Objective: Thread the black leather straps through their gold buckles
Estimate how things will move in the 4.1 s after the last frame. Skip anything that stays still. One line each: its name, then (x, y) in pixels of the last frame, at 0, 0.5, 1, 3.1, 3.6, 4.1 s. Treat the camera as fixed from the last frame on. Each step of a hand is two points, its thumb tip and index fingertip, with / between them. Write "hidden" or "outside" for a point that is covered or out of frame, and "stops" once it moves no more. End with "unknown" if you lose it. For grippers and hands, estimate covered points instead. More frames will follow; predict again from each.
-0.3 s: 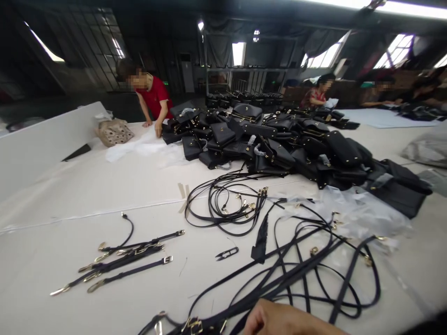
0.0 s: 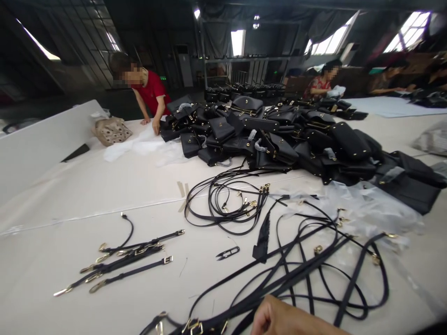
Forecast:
long black leather strap: hidden (236, 232) (224, 243) (210, 312) (232, 273) (258, 285)
short black strap with gold buckle: (133, 272) (133, 272) (133, 272) (133, 272) (133, 272) (159, 273)
right hand: outside (248, 230)/(246, 231) (235, 246)/(237, 248) unknown

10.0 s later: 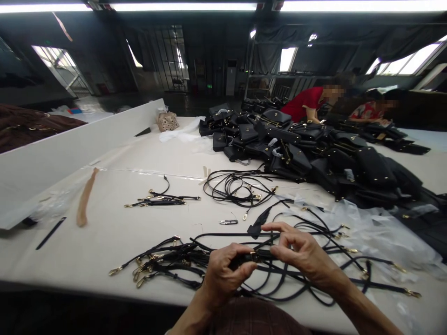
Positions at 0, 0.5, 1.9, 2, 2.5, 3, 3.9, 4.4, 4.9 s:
long black leather strap: (265, 254) (254, 257) (243, 245) (243, 247) (235, 242) (233, 248) (228, 257) (241, 257) (252, 244)
short black strap with gold buckle: (241, 260) (238, 261) (220, 254) (218, 253) (221, 248) (216, 250) (204, 256) (197, 250) (178, 245)
left hand: (253, 264)/(253, 254) (255, 264)/(254, 254) (226, 238)/(221, 255) (222, 239)/(216, 256) (230, 249)/(228, 246) (226, 256)/(229, 250) (212, 262)/(213, 258) (194, 255)/(193, 256) (174, 248)/(175, 250)
right hand: (270, 247)/(286, 260) (252, 249)/(267, 262) (254, 249)/(253, 245) (258, 250)/(258, 246) (236, 237)/(240, 257) (235, 251)/(238, 263) (232, 257)/(236, 268) (251, 259)/(254, 268) (295, 236)/(298, 240)

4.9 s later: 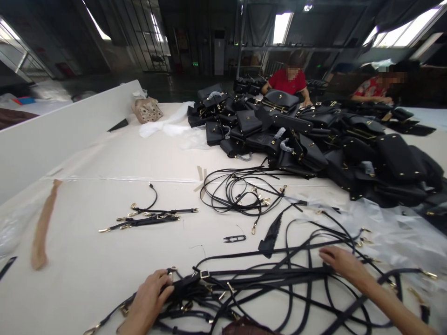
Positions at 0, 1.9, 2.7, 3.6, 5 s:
long black leather strap: hidden (222, 245) (240, 240) outside (237, 330)
short black strap with gold buckle: (172, 211) (172, 211) (174, 215) outside outside
left hand: (170, 287)/(171, 288) (223, 246)/(236, 253) (197, 216)/(197, 215) (212, 318)/(214, 286) (205, 302)/(219, 280)
right hand: (319, 255)/(322, 260) (236, 242)/(235, 245) (236, 236)/(238, 243) outside (241, 321)/(244, 333)

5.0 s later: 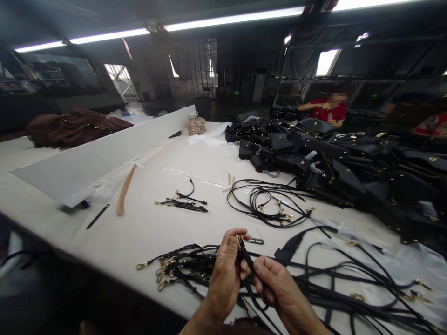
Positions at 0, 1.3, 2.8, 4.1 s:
long black leather strap: (251, 268) (254, 256) (281, 251) (269, 277)
short black strap with gold buckle: (239, 256) (241, 254) (254, 262) (251, 256)
left hand: (235, 235)/(243, 232) (253, 249)/(250, 249) (266, 271)/(269, 274) (257, 258)/(260, 248)
right hand: (256, 259)/(256, 276) (254, 254)/(252, 259) (293, 219)/(268, 216) (262, 266)/(257, 257)

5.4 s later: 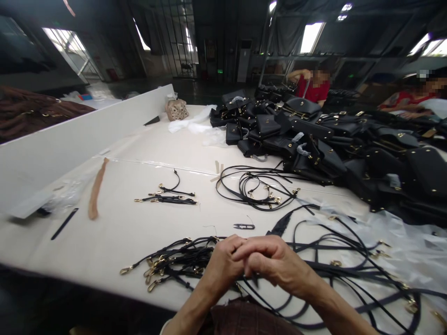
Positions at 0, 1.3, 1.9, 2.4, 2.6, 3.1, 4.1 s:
long black leather strap: (248, 265) (243, 253) (249, 258) (247, 256) (244, 255) (245, 254) (251, 255)
short black strap with gold buckle: (237, 262) (232, 257) (232, 259) (230, 257) (228, 258) (230, 256) (231, 260)
left hand: (252, 255)/(253, 256) (252, 263)/(246, 254) (250, 267)/(244, 257) (243, 267)/(236, 253) (242, 264)/(235, 257) (245, 264)/(240, 256) (238, 247)/(227, 266)
right hand: (246, 253)/(236, 257) (243, 243)/(258, 258) (251, 255)/(260, 260) (249, 252)/(259, 263) (247, 252)/(256, 261) (247, 250)/(256, 257) (242, 256)/(243, 252)

